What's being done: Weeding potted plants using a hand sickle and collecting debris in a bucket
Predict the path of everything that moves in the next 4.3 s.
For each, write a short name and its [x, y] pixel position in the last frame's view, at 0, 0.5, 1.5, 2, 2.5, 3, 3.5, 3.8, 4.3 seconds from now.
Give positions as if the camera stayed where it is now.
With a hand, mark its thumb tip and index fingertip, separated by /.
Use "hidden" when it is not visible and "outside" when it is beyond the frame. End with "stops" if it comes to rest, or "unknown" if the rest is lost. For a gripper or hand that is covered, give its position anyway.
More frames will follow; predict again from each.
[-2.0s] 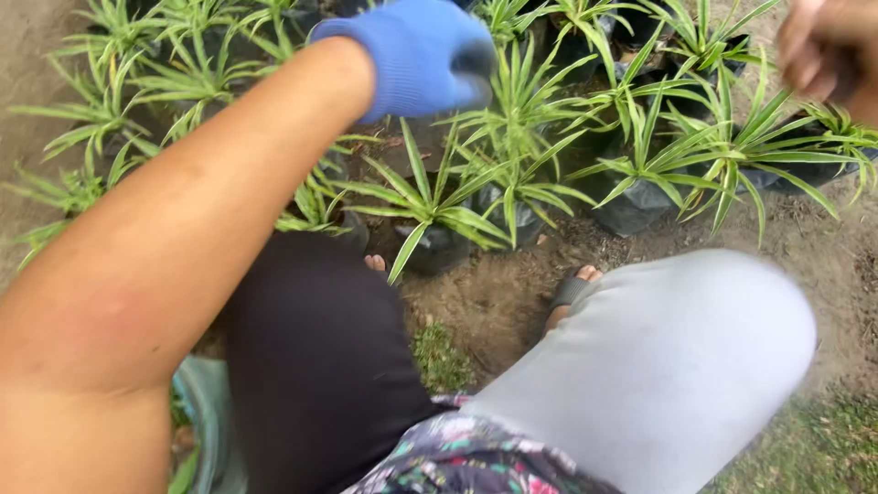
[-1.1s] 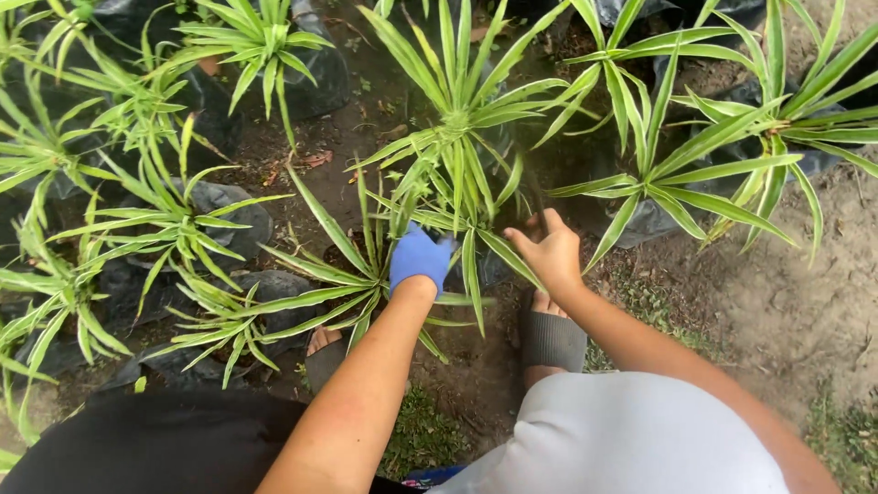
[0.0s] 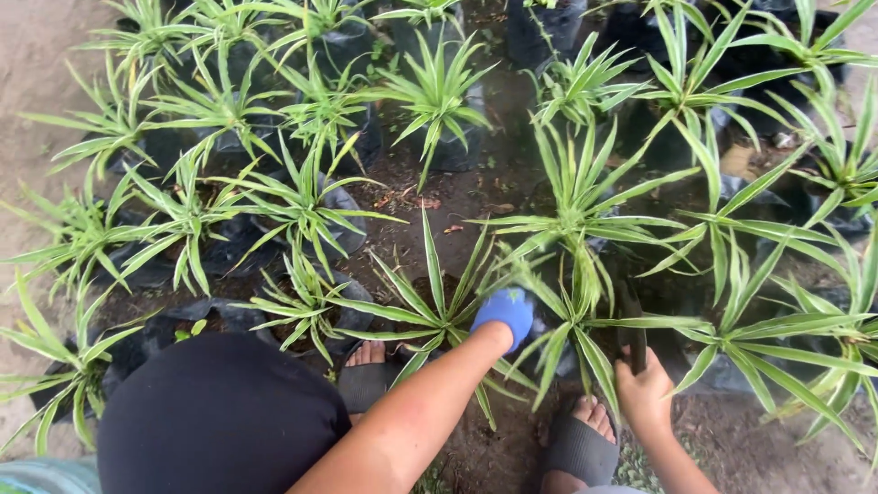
curved hand sickle: [631, 322] [660, 316] [764, 472] stops
bushy spider plant in black grow bag: outside outside outside outside outside outside [829, 254] [489, 151] [430, 191]
left hand: [532, 300]/[529, 315] [537, 253]/[520, 242] [832, 429]/[843, 419] [813, 397]/[809, 390] [874, 400]/[877, 404] outside [645, 207]/[658, 234] [467, 186]/[484, 209] [360, 235]/[367, 252]
right hand: [624, 366]/[622, 359] [652, 342]/[644, 341] outside outside outside outside unknown

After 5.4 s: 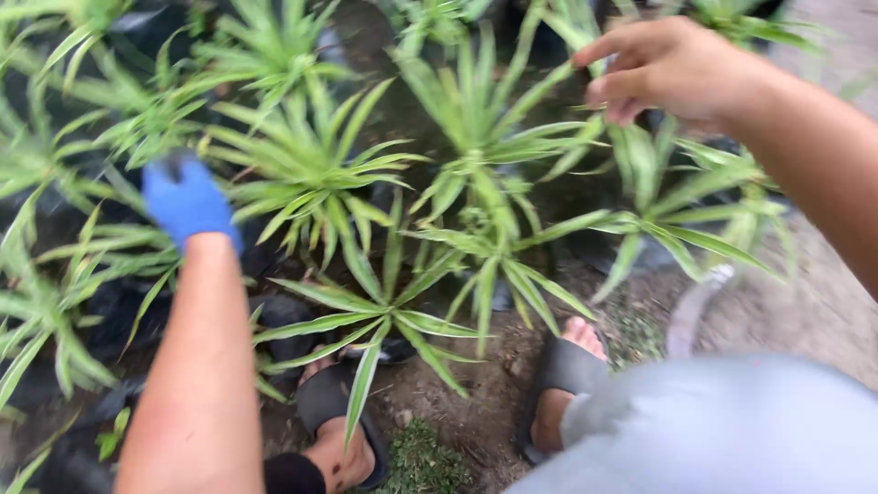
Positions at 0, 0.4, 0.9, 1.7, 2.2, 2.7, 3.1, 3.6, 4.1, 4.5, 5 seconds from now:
curved hand sickle: [687, 313] [687, 313] [679, 312] [819, 197] [582, 111] [527, 185] [546, 175] [528, 189] [543, 178] [522, 195] [551, 157]
left hand: [190, 157]/[192, 155] [525, 164]/[523, 147] [481, 161]/[492, 156] [474, 140]/[473, 139] [479, 135]/[488, 136] [471, 145]/[475, 146] [473, 140]/[474, 141] [481, 157]/[487, 160] [481, 162]/[475, 164] [479, 114]/[476, 119] [468, 167]/[471, 158]
right hand: [593, 99]/[577, 77] [783, 295]/[777, 279] [676, 352]/[687, 344] [754, 217]/[813, 149] [609, 139]/[595, 119] [582, 207]/[563, 199] [590, 198]/[573, 190] [588, 213]/[565, 206] [611, 204]/[576, 197] [593, 212]/[557, 205] [600, 187]/[576, 170]

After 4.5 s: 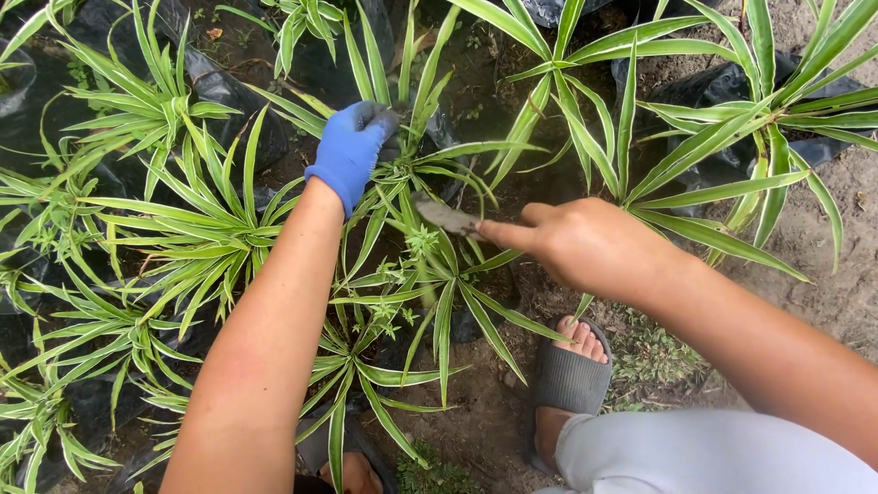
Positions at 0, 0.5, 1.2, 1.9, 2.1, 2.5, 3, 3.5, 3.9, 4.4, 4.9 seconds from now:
curved hand sickle: [456, 221] [482, 166] [472, 173] [475, 177] [482, 170] [477, 181] [455, 204] [472, 163] [465, 166] [480, 164] [484, 140]
small clump of pulled weeds: hidden hidden hidden hidden hidden hidden [395, 141] [352, 123] [355, 127] [359, 131] [310, 142]
left hand: [394, 118]/[396, 122] [410, 173]/[413, 160] [405, 169]/[405, 161] [407, 168]/[406, 162] [414, 175]/[410, 163] [409, 172]/[407, 166] [397, 140]/[393, 123] [367, 139]/[360, 137] [406, 164]/[413, 156] [355, 151]/[355, 137] [300, 112]/[295, 111]
right hand: [535, 241]/[491, 237] [542, 203]/[510, 184] [525, 202]/[500, 189] [528, 205]/[501, 190] [532, 199]/[506, 181] [530, 206]/[504, 192] [529, 228]/[492, 220] [529, 199]/[504, 172] [521, 202]/[497, 174] [527, 201]/[501, 165] [530, 182]/[517, 137]

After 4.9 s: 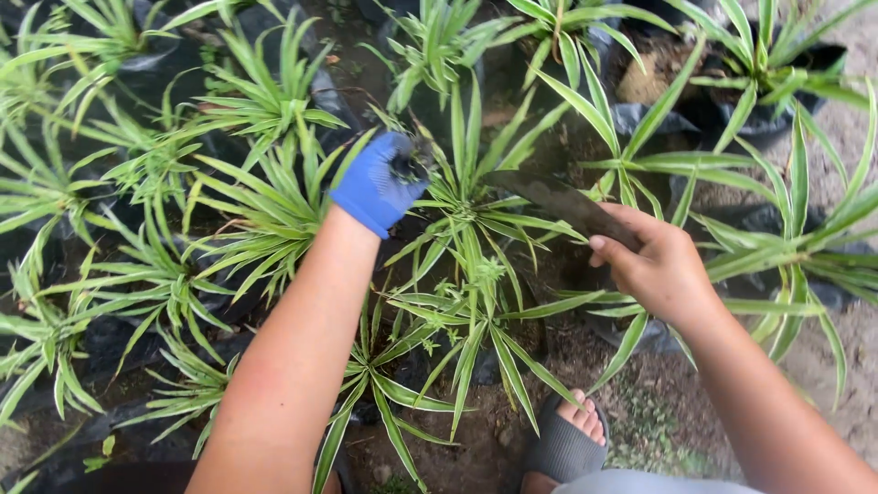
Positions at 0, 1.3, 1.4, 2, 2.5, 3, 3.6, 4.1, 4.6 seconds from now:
curved hand sickle: [565, 203] outside outside [494, 3] [520, 5] [502, 21] [491, 24] [467, 35] [469, 41]
handful of green weed sprigs: hidden hidden hidden hidden hidden [414, 80] [376, 38] [392, 48] [400, 51]
left hand: [410, 139]/[406, 138] outside outside [358, 84]/[367, 77] [416, 87]/[416, 75] [418, 93]/[421, 84] [381, 42]/[371, 41] [388, 37]/[382, 40] [387, 50]/[385, 50]
right hand: [597, 247]/[592, 208] outside outside [520, 36]/[515, 0] [542, 37]/[537, 10] [527, 48]/[521, 23] [517, 54]/[510, 29] [504, 68]/[497, 31] [503, 73]/[498, 36]

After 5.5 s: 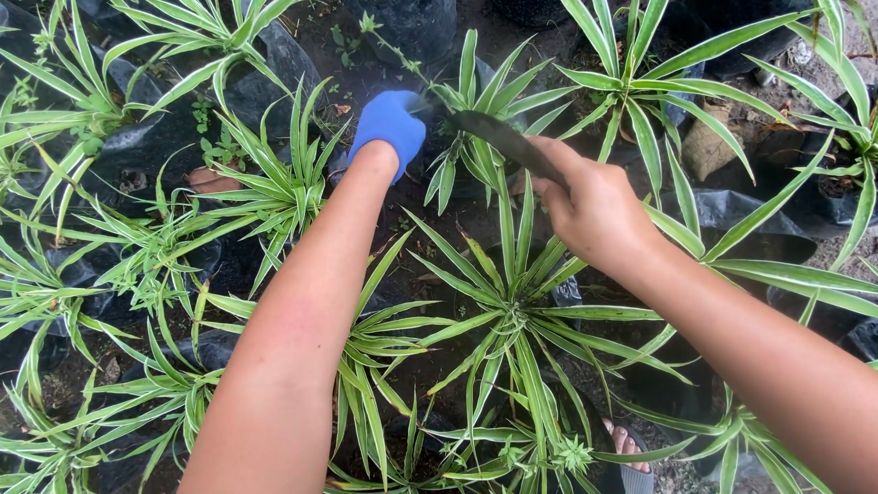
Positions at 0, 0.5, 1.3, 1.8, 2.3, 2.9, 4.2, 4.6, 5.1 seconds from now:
curved hand sickle: [508, 141] [532, 134] [637, 112] [643, 132] [667, 117] [580, 151] [723, 137] [696, 159] [709, 154]
handful of green weed sprigs: [427, 107] [440, 113] hidden hidden hidden hidden hidden hidden [649, 67]
left hand: [414, 127]/[435, 111] [439, 115]/[441, 120] [480, 108]/[494, 112] [505, 129]/[492, 136] [497, 124]/[497, 122] [468, 133]/[457, 127] [663, 73]/[653, 68] [632, 95]/[632, 81] [614, 74]/[607, 84]
right hand: [548, 191]/[527, 144] [565, 178]/[553, 136] [675, 159]/[654, 115] [678, 174]/[656, 137] [697, 162]/[676, 122] [622, 188]/[615, 139] [785, 212]/[734, 161] [766, 233]/[709, 175] [777, 233]/[719, 171]

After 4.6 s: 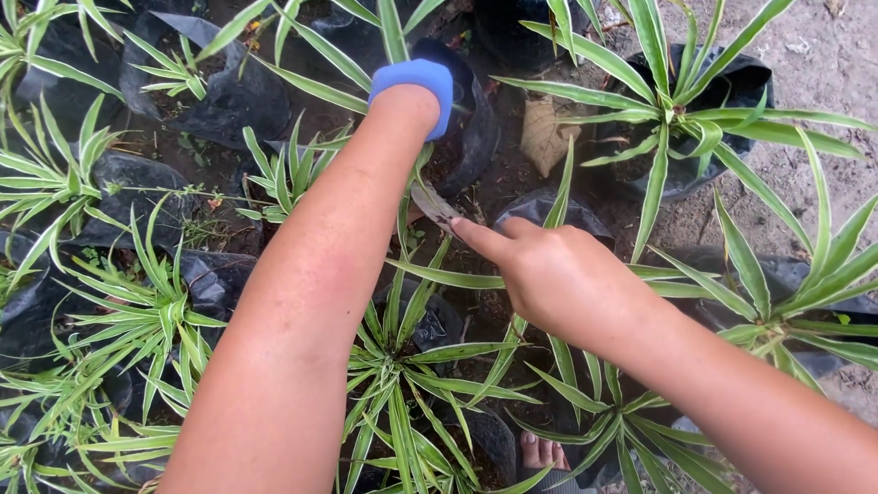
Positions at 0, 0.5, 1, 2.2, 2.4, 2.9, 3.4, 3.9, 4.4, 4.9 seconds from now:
curved hand sickle: [436, 209] [446, 201] [445, 198] [466, 179] [486, 161] [527, 149] [463, 173] [174, 258] [195, 298] [184, 307]
handful of green weed sprigs: hidden [439, 94] [426, 59] [426, 52] [448, 59] [408, 69] [301, 152] hidden hidden hidden
left hand: [434, 125]/[436, 108] [406, 113]/[410, 119] [416, 85]/[422, 86] [422, 71]/[426, 62] [420, 85]/[435, 77] [427, 82]/[424, 77] [297, 122]/[295, 127] outside [30, 390]/[75, 355] [166, 340]/[169, 324]
right hand: [522, 260]/[457, 218] [533, 257]/[465, 212] [535, 254]/[466, 209] [531, 225]/[488, 186] [547, 216]/[510, 171] [573, 215]/[539, 146] [510, 243]/[483, 170] [246, 307]/[216, 255] [232, 324]/[222, 290] [212, 333]/[202, 296]

